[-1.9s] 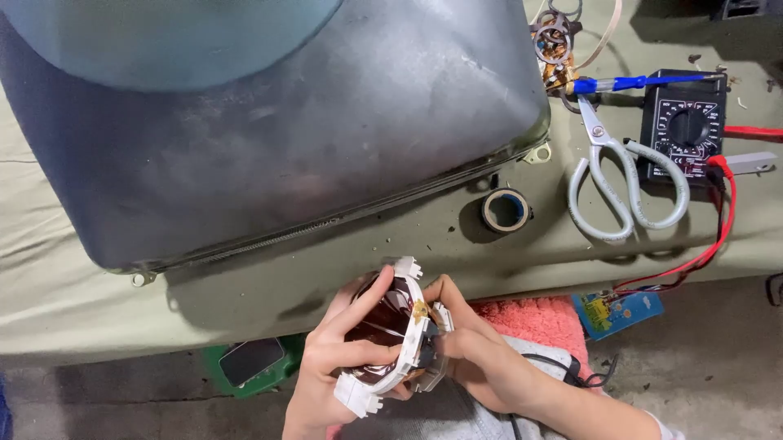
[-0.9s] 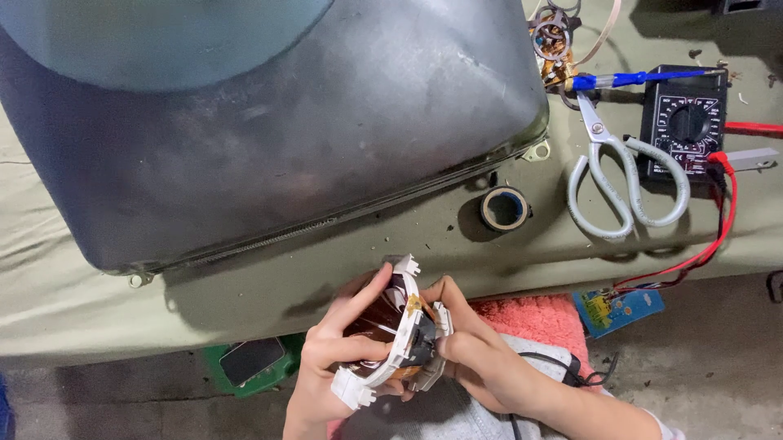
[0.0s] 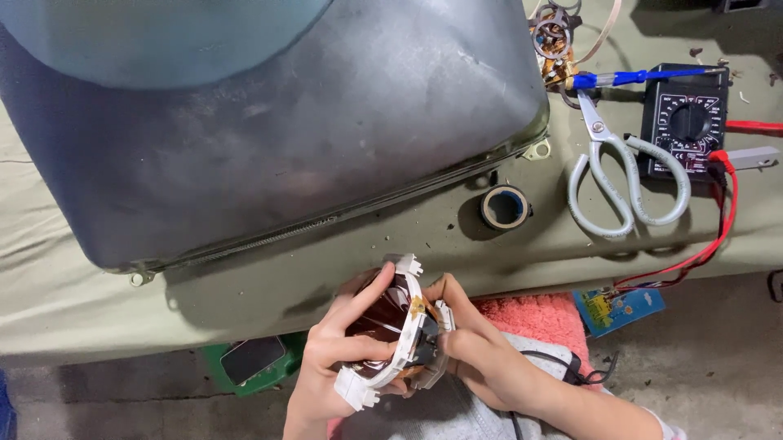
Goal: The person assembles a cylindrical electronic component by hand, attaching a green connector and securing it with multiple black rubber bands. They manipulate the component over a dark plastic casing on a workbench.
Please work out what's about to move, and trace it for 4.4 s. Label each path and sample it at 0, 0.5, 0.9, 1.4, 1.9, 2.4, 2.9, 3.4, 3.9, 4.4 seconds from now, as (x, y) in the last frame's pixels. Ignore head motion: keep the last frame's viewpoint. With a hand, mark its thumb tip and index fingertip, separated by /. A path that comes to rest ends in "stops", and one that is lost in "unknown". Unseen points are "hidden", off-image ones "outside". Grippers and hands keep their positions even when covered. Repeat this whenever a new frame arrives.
white plastic deflection yoke with copper coils: (394, 335) (383, 337) (364, 398) (374, 344) (375, 335) (384, 343) (391, 348) (404, 343) (400, 344) (395, 348)
left hand: (406, 383)/(407, 357) (363, 398)/(386, 362) outside/(373, 426) (383, 396)/(396, 353) (372, 389)/(391, 349) (376, 402)/(399, 368) (400, 406)/(403, 371) (428, 379)/(420, 358) (422, 391)/(415, 363) (388, 416)/(398, 383)
right hand: (436, 342)/(415, 312) (447, 348)/(415, 312) (487, 327)/(481, 343) (425, 368)/(412, 312) outside/(448, 423) (415, 371)/(414, 280) (414, 373)/(405, 286) (421, 364)/(416, 289) (426, 368)/(414, 286) outside/(410, 292)

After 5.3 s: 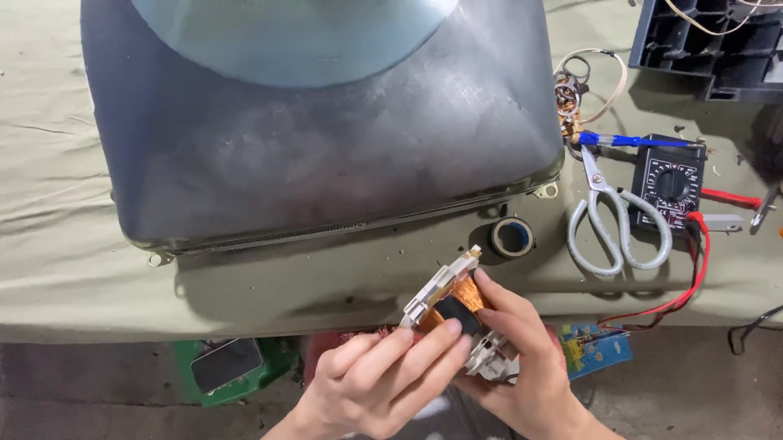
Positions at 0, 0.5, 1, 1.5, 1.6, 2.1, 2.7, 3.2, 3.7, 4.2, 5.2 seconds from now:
white plastic deflection yoke with copper coils: (455, 315) (446, 325) (441, 329) (447, 336) (445, 337) (444, 335) (446, 296) (430, 289) (416, 343) (394, 316) (401, 314)
left hand: (441, 364)/(462, 341) (427, 387)/(441, 362) (418, 378)/(429, 366) (390, 357)/(380, 326) (392, 355)/(383, 330) (391, 356)/(378, 347) (409, 323)/(421, 304) (416, 331)/(412, 312) (390, 404)/(406, 257) (410, 373)/(361, 289) (440, 362)/(346, 289)
right hand: (448, 366)/(485, 314) (455, 372)/(468, 347) (457, 366)/(447, 360) (455, 362)/(447, 370) (459, 361)/(445, 369) (453, 359)/(437, 379) (442, 345)/(425, 338) (449, 347)/(425, 337) (472, 374)/(459, 389) (461, 343)/(453, 323) (446, 313)/(444, 306)

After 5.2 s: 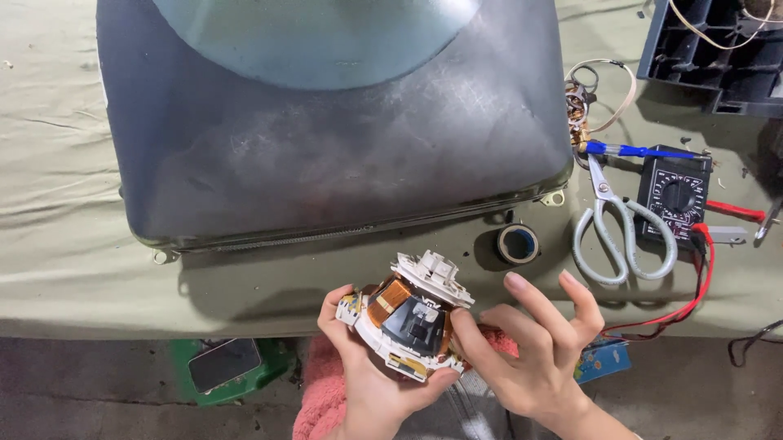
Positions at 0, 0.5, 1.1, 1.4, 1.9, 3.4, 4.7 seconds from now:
white plastic deflection yoke with copper coils: (411, 319) (416, 321) (419, 327) (419, 329) (416, 330) (431, 353) (430, 350)
left hand: (450, 369)/(354, 292) (444, 372)/(372, 288) (452, 383)/(368, 287) (453, 387)/(364, 289) (453, 392)/(359, 294) (475, 415)/(366, 323) (478, 408)/(364, 322)
right hand: (457, 319)/(455, 312) (476, 358)/(467, 329) (488, 384)/(462, 345) (501, 366)/(471, 341) (488, 385)/(467, 346) (485, 366)/(478, 290) (475, 368)/(474, 279)

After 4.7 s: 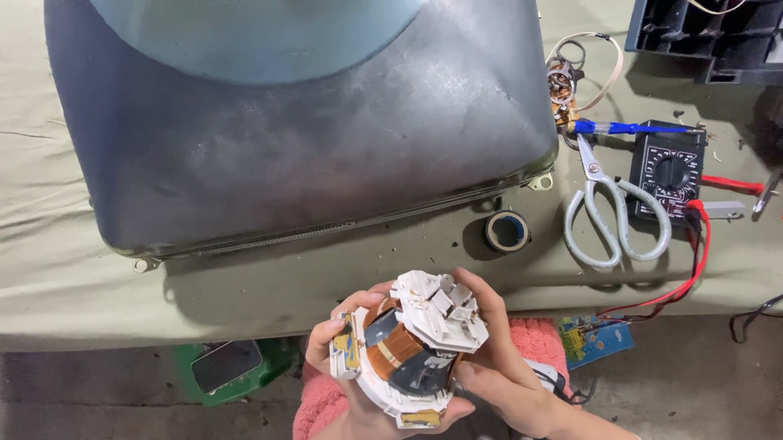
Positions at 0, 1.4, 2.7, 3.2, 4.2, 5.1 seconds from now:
white plastic deflection yoke with copper coils: (411, 350) (500, 353) (476, 340) (502, 344) (428, 389) hidden
left hand: (460, 408)/(339, 326) (454, 401)/(439, 337) (479, 410)/(488, 389) (475, 421)/(449, 272) outside/(431, 386) unknown
right hand: (460, 365)/(458, 273) (530, 360)/(461, 271) (524, 307)/(452, 279) (561, 333)/(510, 286) outside/(476, 413) unknown

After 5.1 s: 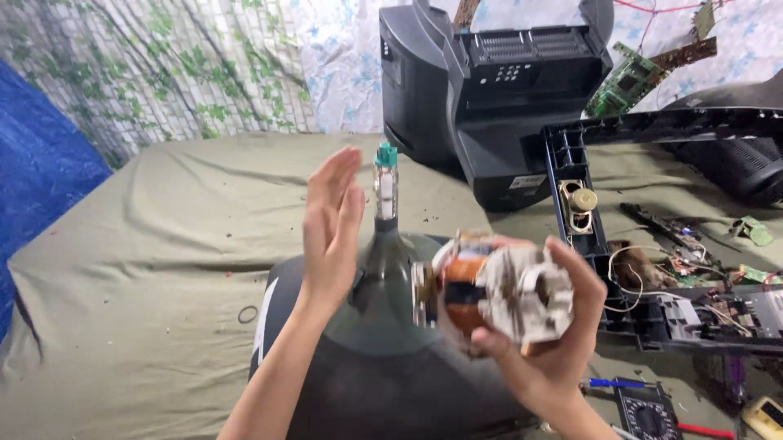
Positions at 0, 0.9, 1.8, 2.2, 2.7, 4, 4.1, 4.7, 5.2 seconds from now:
white plastic deflection yoke with copper coils: (492, 297) (380, 134) (372, 201) (371, 229) (372, 226) (379, 239) stops
left hand: (356, 188)/(349, 151) (300, 160)/(333, 122) (330, 163)/(363, 161) (336, 170)/(363, 166) (345, 197)/(347, 174) (378, 253)/(331, 209) (407, 293)/(340, 206) (360, 266)/(342, 220) (352, 267)/(340, 212)
right hand: (481, 335)/(555, 249) (363, 142)/(400, 77) (359, 216)/(378, 164) (363, 240)/(388, 184) (404, 234)/(405, 199) (435, 224)/(407, 217) (434, 227)/(405, 219) (419, 243)/(415, 242) (434, 241)/(419, 232)

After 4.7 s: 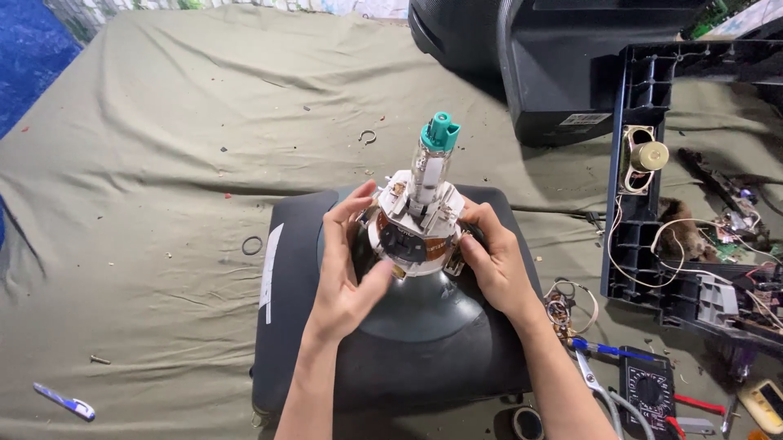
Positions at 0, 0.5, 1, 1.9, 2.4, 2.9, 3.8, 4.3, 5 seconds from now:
white plastic deflection yoke with copper coils: (415, 229) (413, 232) (415, 229) (421, 219) (412, 213) (411, 210) (407, 213) (410, 213) (418, 215)
left hand: (391, 265)/(369, 202) (380, 266)/(368, 196) (396, 260)/(365, 189) (419, 261)/(417, 214) (417, 255)/(411, 214) stops
right hand: (464, 234)/(457, 226) (487, 240)/(464, 215) (426, 283)/(439, 211) (455, 250)/(454, 215) (443, 240)/(436, 210) (445, 215)/(447, 198) (435, 221)/(432, 211) (463, 220)/(422, 212) (467, 230)/(469, 225)

